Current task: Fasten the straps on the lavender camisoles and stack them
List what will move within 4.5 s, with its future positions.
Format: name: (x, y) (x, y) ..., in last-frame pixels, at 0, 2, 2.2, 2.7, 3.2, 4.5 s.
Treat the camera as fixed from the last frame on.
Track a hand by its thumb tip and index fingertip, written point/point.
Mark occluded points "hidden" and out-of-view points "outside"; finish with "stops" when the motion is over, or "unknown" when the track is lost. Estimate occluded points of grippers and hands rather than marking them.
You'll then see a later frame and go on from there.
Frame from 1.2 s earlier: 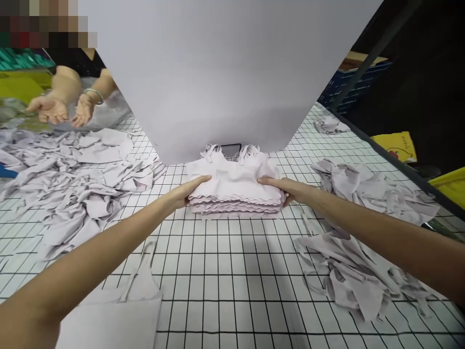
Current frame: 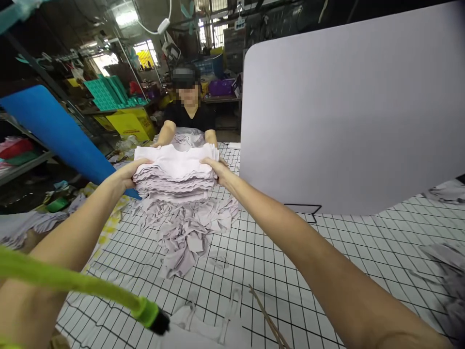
stack of lavender camisoles: (176, 172) (214, 190) (218, 199) (257, 267) hidden hidden
right hand: (200, 162)/(202, 164) (217, 193)/(231, 180) (220, 210)/(225, 190) outside/(374, 335) unknown

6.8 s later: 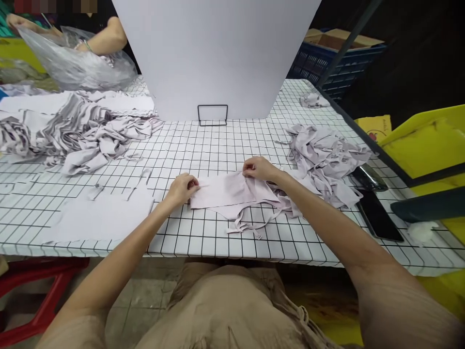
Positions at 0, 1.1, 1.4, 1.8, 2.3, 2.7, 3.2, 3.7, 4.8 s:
lavender camisole: (229, 192) (238, 198) (234, 193) (245, 172) (242, 125) (232, 101) (228, 178) (225, 225) (228, 224)
left hand: (199, 186)/(199, 184) (234, 177)/(231, 178) (237, 166)/(230, 168) (227, 142)/(219, 147) (180, 66)/(168, 75) (184, 75)/(173, 79) (181, 177)/(188, 183) (185, 200)/(200, 196) (200, 208)/(208, 198)
right hand: (244, 173)/(245, 174) (242, 178)/(244, 175) (242, 179)/(242, 173) (257, 166)/(257, 163) (298, 105)/(291, 119) (283, 73)/(286, 74) (266, 185)/(262, 191) (214, 160)/(213, 166) (202, 185)/(202, 183)

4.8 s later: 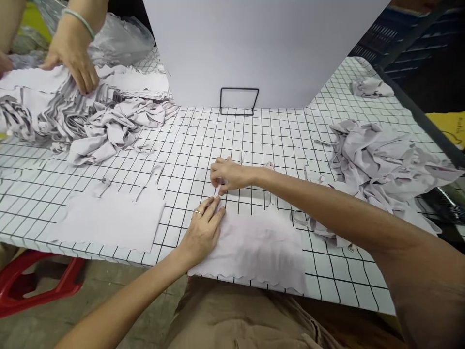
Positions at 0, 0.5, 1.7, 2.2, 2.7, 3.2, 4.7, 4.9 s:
lavender camisole: (251, 247) (247, 246) (247, 252) (254, 264) (248, 262) (246, 256) (244, 250) (243, 249)
left hand: (217, 221)/(227, 209) (214, 207)/(218, 195) (231, 199)/(230, 200) (231, 207)/(243, 208) (231, 235)/(228, 232) (224, 223)/(221, 221) (222, 226)/(220, 231) (223, 227)/(218, 232)
right hand: (220, 192)/(221, 190) (223, 190)/(222, 189) (251, 181)/(255, 188) (225, 226)/(232, 230) (230, 221)/(235, 213) (227, 218)/(228, 218) (222, 222)/(221, 230) (219, 221)/(220, 225)

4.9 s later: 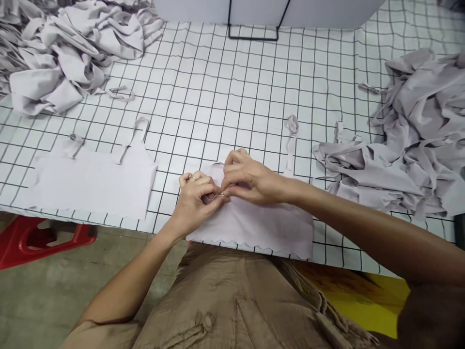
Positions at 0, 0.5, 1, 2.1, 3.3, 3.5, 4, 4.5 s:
lavender camisole: (251, 221) (262, 215) (259, 215) (324, 253) (323, 254) (289, 232) (271, 225) (264, 223)
left hand: (227, 196)/(221, 202) (222, 192)/(215, 187) (281, 172)/(278, 167) (356, 160)/(340, 158) (316, 188)/(301, 190) (280, 195)/(278, 186) (273, 198)/(269, 201) (274, 200)/(271, 201)
right hand: (222, 190)/(224, 194) (214, 130)/(219, 135) (291, 129)/(303, 132) (341, 147)/(332, 146) (313, 191)/(299, 186) (301, 182)/(299, 186) (284, 192)/(285, 199) (285, 191)/(281, 199)

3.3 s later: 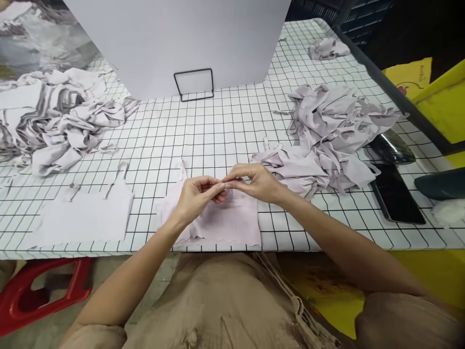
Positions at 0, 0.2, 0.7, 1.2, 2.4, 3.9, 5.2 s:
lavender camisole: (216, 219) (215, 217) (211, 219) (209, 219) (205, 218) (204, 230) (204, 230)
lavender camisole: (302, 171) (302, 171) (302, 171) (302, 171) (302, 171) (321, 133) (221, 109)
left hand: (228, 184)/(227, 188) (225, 197)/(222, 190) (226, 201)/(223, 204) (226, 202)/(224, 204) (226, 200)/(215, 209) (224, 178)/(225, 169) outside/(130, 44)
right hand: (226, 186)/(222, 185) (228, 182)/(229, 186) (225, 193)/(227, 198) (229, 193)/(229, 200) (218, 195)/(222, 200) (443, 37)/(438, 55) outside/(252, 16)

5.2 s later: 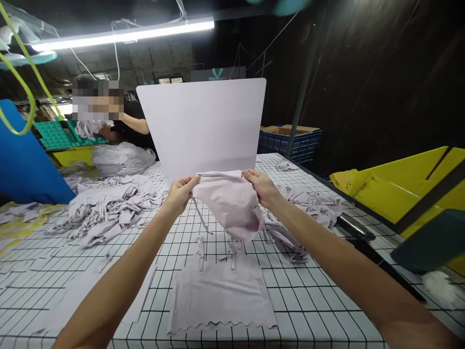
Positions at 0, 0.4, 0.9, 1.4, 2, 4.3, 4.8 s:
lavender camisole: (231, 202) (228, 216) (226, 217) (225, 223) (209, 232) (230, 197) (227, 197)
left hand: (204, 176)/(202, 183) (228, 197)/(224, 200) (220, 197)/(217, 202) (216, 199)/(214, 203) (209, 210)/(206, 210) (209, 209)/(202, 214) (203, 180)/(201, 181)
right hand: (237, 171)/(242, 179) (218, 185)/(221, 190) (228, 203)/(232, 207) (224, 207)/(229, 207) (213, 215)/(216, 216) (228, 206)/(225, 201) (248, 192)/(242, 193)

